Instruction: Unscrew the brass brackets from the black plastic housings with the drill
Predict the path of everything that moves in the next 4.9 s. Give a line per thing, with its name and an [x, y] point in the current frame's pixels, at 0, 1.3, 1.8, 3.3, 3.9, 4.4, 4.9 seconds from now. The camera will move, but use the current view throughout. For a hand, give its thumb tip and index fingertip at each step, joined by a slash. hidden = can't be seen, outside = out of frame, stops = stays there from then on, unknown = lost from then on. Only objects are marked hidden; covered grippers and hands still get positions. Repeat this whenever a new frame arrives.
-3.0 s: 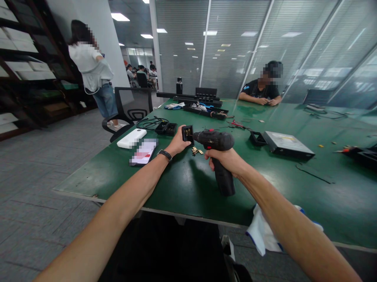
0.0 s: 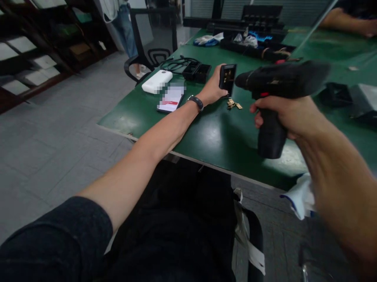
right hand: [253, 107]/[257, 103] [253, 110]/[255, 107] [254, 109]/[256, 110] [252, 109]/[255, 109] [252, 110]/[254, 109] stops

